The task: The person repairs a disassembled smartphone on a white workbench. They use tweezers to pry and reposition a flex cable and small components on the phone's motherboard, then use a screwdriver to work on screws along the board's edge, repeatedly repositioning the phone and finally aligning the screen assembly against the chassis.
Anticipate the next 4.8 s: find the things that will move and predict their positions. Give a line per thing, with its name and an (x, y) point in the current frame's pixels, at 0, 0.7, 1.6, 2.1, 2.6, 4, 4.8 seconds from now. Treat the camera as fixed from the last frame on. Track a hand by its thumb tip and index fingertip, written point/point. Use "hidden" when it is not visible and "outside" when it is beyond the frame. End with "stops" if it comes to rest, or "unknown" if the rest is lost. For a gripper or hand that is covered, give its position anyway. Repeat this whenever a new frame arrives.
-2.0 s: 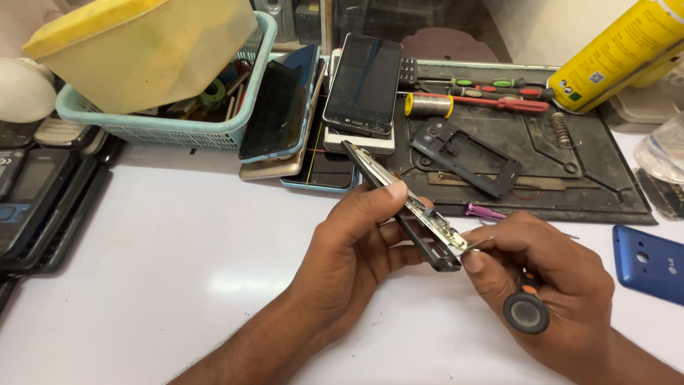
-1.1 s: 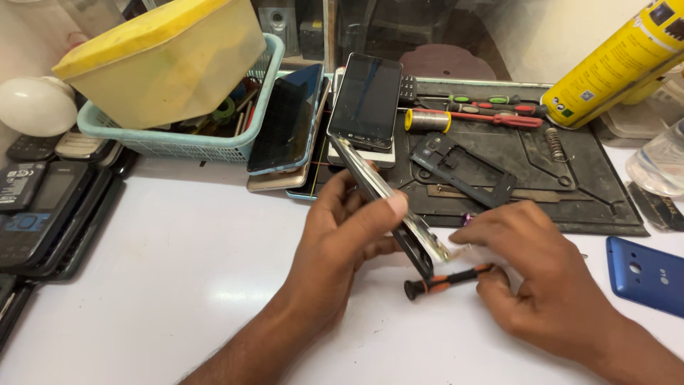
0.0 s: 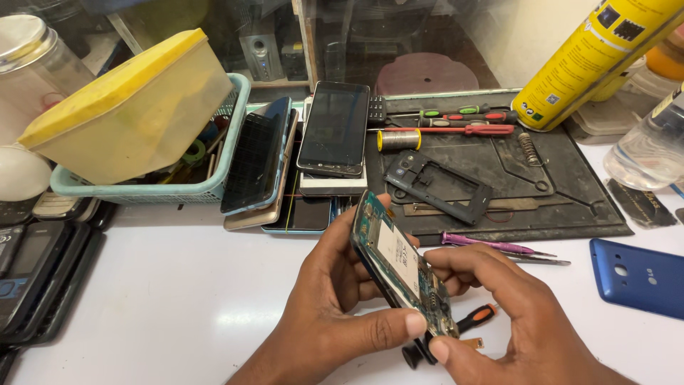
disassembled smartphone with exposed green motherboard: (404, 273) (406, 270) (430, 256) (445, 260) (409, 274) (414, 295) (416, 302)
left hand: (414, 323)/(385, 200) (417, 315)/(393, 217) (406, 282)/(385, 210) (370, 264)/(386, 203) (366, 245)/(375, 222) (366, 239)/(417, 274) (391, 266)/(423, 308)
right hand: (444, 347)/(434, 262) (441, 350)/(431, 264) (486, 292)/(433, 259) (493, 321)/(462, 250) (452, 328)/(450, 237) (462, 318)/(461, 275) (464, 329)/(455, 264)

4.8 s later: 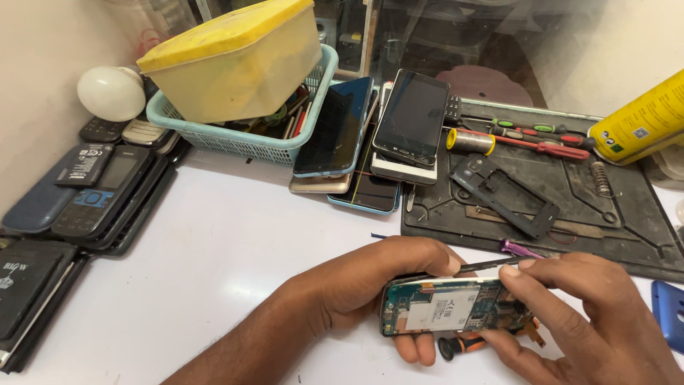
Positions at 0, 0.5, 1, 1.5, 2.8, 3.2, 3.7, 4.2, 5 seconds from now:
disassembled smartphone with exposed green motherboard: (457, 302) (458, 301) (486, 266) (482, 270) (479, 273) (480, 274) (481, 274) (504, 265) (496, 262)
left hand: (447, 260)/(465, 308) (447, 256)/(471, 309) (418, 208)/(460, 234) (489, 337)/(485, 216) (473, 335)/(482, 218) (478, 341)/(484, 223) (491, 337)/(476, 215) (428, 275)/(458, 164) (485, 323)/(474, 216)
right hand: (494, 340)/(505, 274) (498, 339)/(504, 274) (515, 326)/(543, 240) (508, 341)/(519, 252) (504, 341)/(519, 253) (502, 343)/(515, 249) (513, 345)/(509, 259) (566, 289)/(501, 275) (605, 290)/(517, 240)

